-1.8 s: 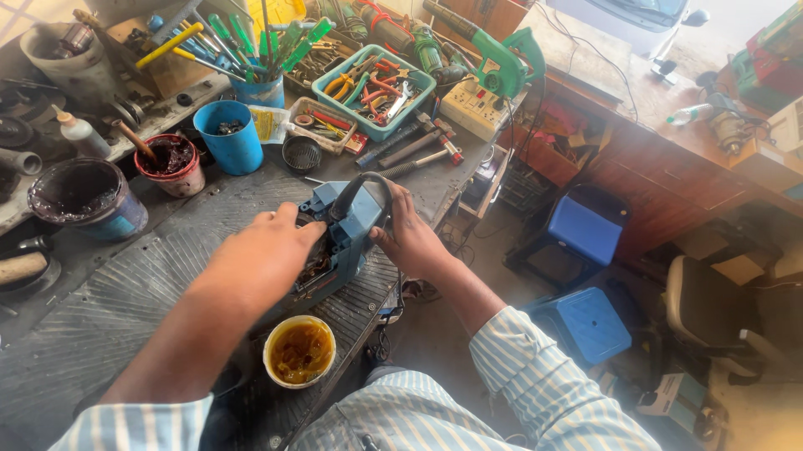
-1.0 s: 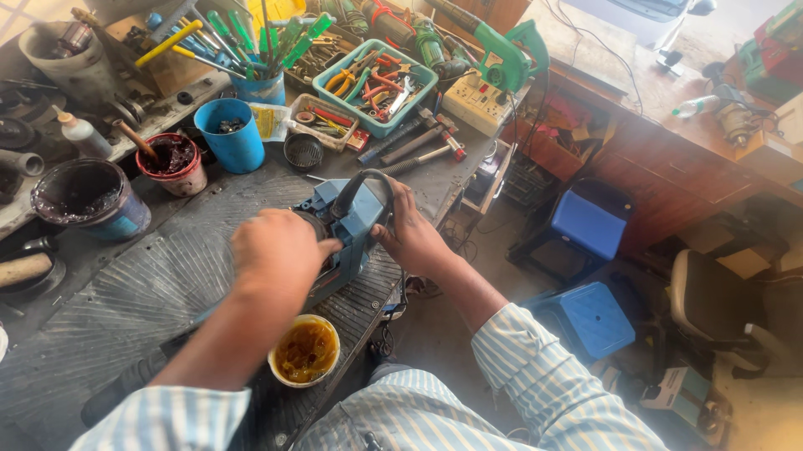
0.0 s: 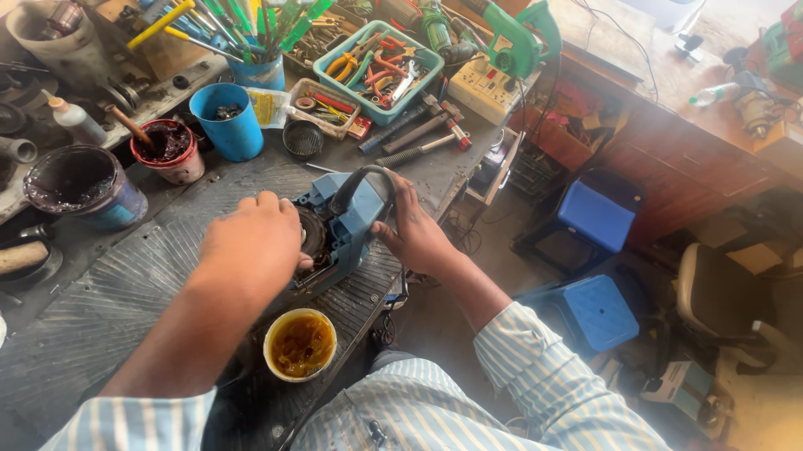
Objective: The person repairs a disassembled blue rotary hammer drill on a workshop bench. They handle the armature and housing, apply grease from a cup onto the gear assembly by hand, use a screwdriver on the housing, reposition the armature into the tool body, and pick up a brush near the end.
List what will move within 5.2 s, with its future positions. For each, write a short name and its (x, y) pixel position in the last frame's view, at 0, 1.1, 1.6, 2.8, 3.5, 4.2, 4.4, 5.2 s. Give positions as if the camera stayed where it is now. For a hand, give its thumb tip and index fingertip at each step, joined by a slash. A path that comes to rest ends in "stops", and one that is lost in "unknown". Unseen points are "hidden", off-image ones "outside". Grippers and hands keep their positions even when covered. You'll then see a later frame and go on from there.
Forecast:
blue rotary hammer drill: (316, 259) (288, 266) (293, 270) (295, 266) (301, 251) (326, 231) (330, 227) (294, 260)
left hand: (310, 265)/(278, 215) (313, 280)/(261, 195) (315, 290)/(233, 170) (309, 289)/(262, 190) (323, 245)/(273, 220) (324, 224)/(265, 193) (315, 211)/(282, 179) (289, 265)/(231, 192)
right hand: (368, 225)/(388, 166) (303, 269)/(272, 216) (289, 270)/(316, 213) outside/(395, 442) (325, 349)/(306, 327) (377, 220)/(386, 170) (372, 211)/(363, 168) (372, 195)/(360, 168)

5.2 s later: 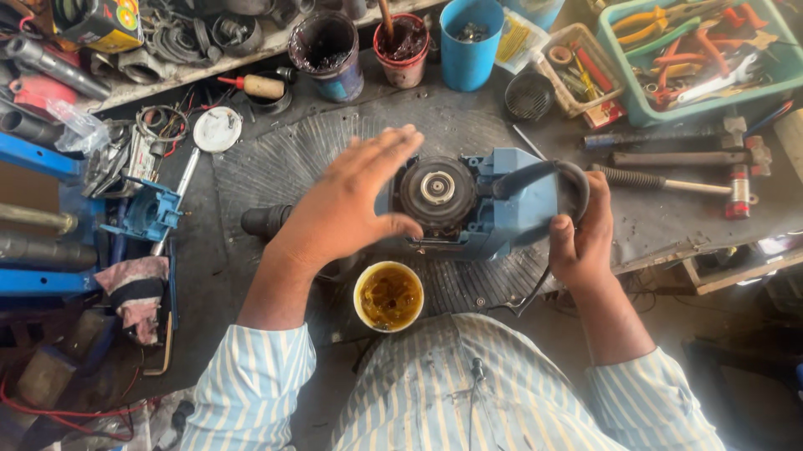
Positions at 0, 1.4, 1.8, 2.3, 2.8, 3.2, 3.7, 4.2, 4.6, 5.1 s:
blue rotary hammer drill: (433, 225) (452, 207) (453, 208) (453, 209) (453, 208) (444, 210) (451, 212) (408, 212) stops
white cup of amber grease: (389, 297) (389, 297) (389, 297) (389, 297) (389, 297) (389, 297) (389, 297) (389, 297) (399, 289) (254, 297)
left hand: (421, 234)/(414, 132) (437, 195)/(443, 187) (443, 197)/(441, 190) (443, 200)/(442, 190) (442, 197)/(435, 151) (444, 205)/(425, 115) (459, 225)/(425, 132) (299, 295)/(297, 277) (406, 325)/(370, 266) (228, 360)/(250, 271)
right hand: (558, 216)/(569, 173) (557, 147)/(568, 119) (559, 149)/(569, 120) (559, 148)/(569, 119) (559, 150)/(569, 122) (560, 156)/(570, 124) (579, 175)/(602, 144) (562, 243)/(598, 229) (438, 314)/(432, 284) (394, 323)/(385, 291)

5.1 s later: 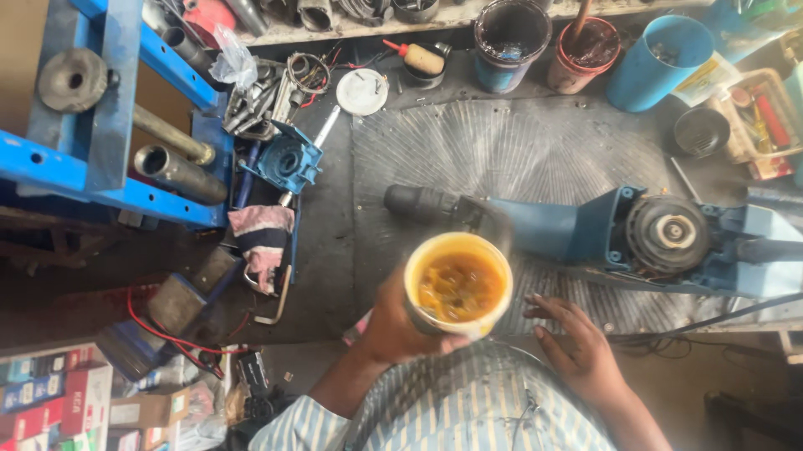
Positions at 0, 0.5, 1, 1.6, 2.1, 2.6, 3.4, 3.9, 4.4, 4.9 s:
white cup of amber grease: (458, 286) (378, 117) (400, 129) stops
round white lid: (363, 91) (363, 91) (363, 91) (355, 82) (400, 121) (401, 126) (395, 116) stops
left hand: (452, 348)/(447, 258) (408, 140)/(364, 99) (358, 88)/(353, 26) (367, 104)/(340, 12) (408, 148)/(394, 60) (405, 158)/(386, 88) (402, 192)/(409, 177) (538, 260)/(549, 245) (546, 308)/(563, 291) (625, 351)/(623, 322)
right hand: (539, 334)/(536, 300) (521, 329)/(525, 298) (527, 304)/(539, 277) (532, 300)/(546, 279) (536, 307)/(548, 288) (533, 300)/(549, 282) (751, 326)/(761, 328) outside (757, 117)/(786, 110) outside

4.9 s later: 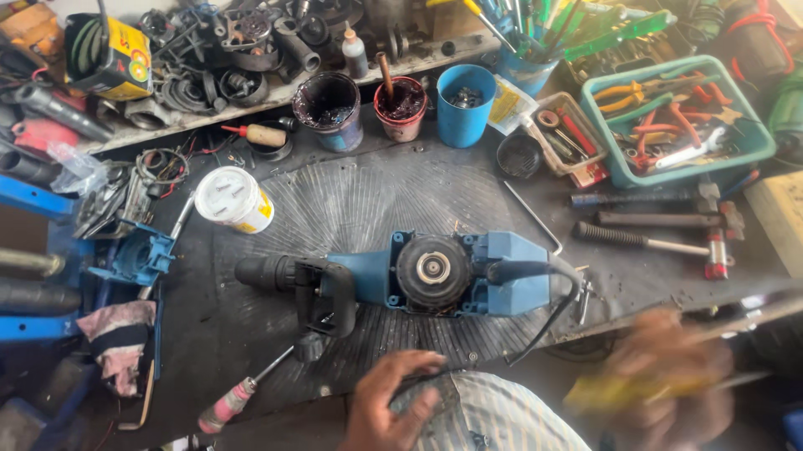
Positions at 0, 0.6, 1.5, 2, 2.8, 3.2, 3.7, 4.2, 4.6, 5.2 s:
small yellow screwdriver: (634, 386) (446, 368) (473, 387) (467, 377) (465, 369) (463, 365) (348, 309) (380, 291) stops
left hand: (432, 391)/(430, 361) (452, 387)/(457, 362) (474, 378)/(486, 360) (480, 377)/(488, 366) (488, 381)/(467, 320) (472, 381)/(477, 346) (405, 330)/(356, 286) (429, 316)/(391, 274) stops
right hand: (618, 345)/(636, 332) (440, 350)/(497, 290) (444, 343)/(485, 282) (450, 337)/(485, 281) (450, 332)/(482, 281) (448, 332)/(482, 274) (441, 324)/(479, 283) (440, 326)/(478, 288) (443, 322)/(480, 286) (449, 328)/(479, 289)

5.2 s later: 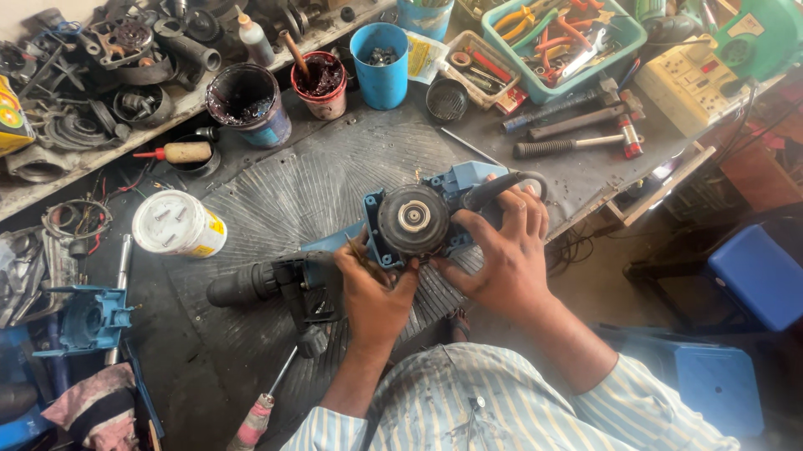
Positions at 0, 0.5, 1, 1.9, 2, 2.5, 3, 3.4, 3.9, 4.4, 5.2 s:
blue rotary hammer drill: (386, 238) (380, 237) (386, 234) (380, 240) (380, 240) (397, 245) (407, 260) (409, 266) (410, 261) (399, 272) (388, 271)
small yellow screwdriver: (361, 254) (363, 251) (365, 247) (315, 256) (321, 244) (345, 212) (364, 252) (368, 274) (363, 269) (365, 302) (372, 319)
left hand: (417, 260)/(369, 238) (410, 260)/(374, 249) (411, 258)/(367, 240) (341, 247)/(314, 229) (327, 253)/(299, 230) (358, 211)/(342, 204) (381, 261)/(372, 243) (383, 281)/(374, 262) (371, 282)/(365, 256) (375, 320)/(368, 283) (370, 333)/(380, 306)
right hand: (441, 263)/(458, 216) (439, 263)/(457, 217) (469, 260)/(483, 211) (511, 268)/(521, 184) (514, 264)/(521, 187) (557, 229)/(532, 197) (574, 276)/(547, 229) (761, 174)/(755, 127) outside (455, 271)/(444, 263) (448, 312)/(430, 302)

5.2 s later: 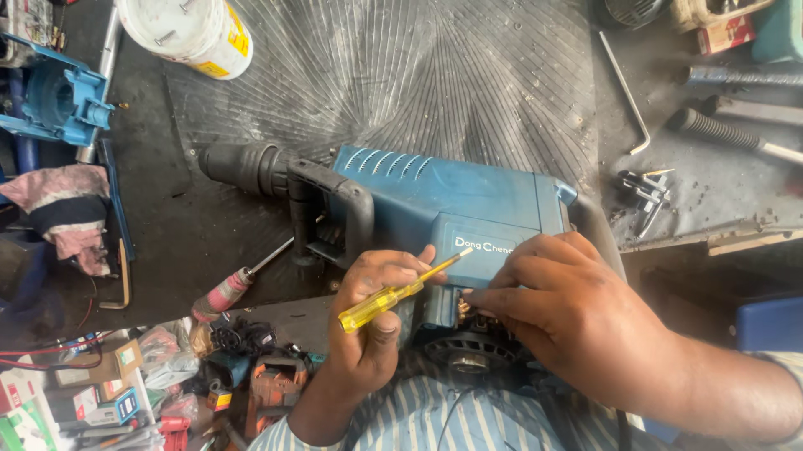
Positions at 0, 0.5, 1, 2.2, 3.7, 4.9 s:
blue rotary hammer drill: (439, 219) (438, 218) (438, 218) (432, 202) (445, 216) (430, 209)
small yellow screwdriver: (395, 294) (394, 292) (400, 297) (477, 234) (470, 219) (407, 213)
left hand: (387, 319)/(412, 277) (385, 313)/(412, 272) (388, 318)/(420, 284) (498, 252)/(514, 203) (482, 300)/(469, 222) (445, 267)/(441, 200)
right hand: (495, 324)/(479, 300) (484, 317)/(501, 305) (489, 324)/(497, 308) (499, 353)/(483, 311) (507, 308)/(490, 212) (493, 302)/(482, 210)

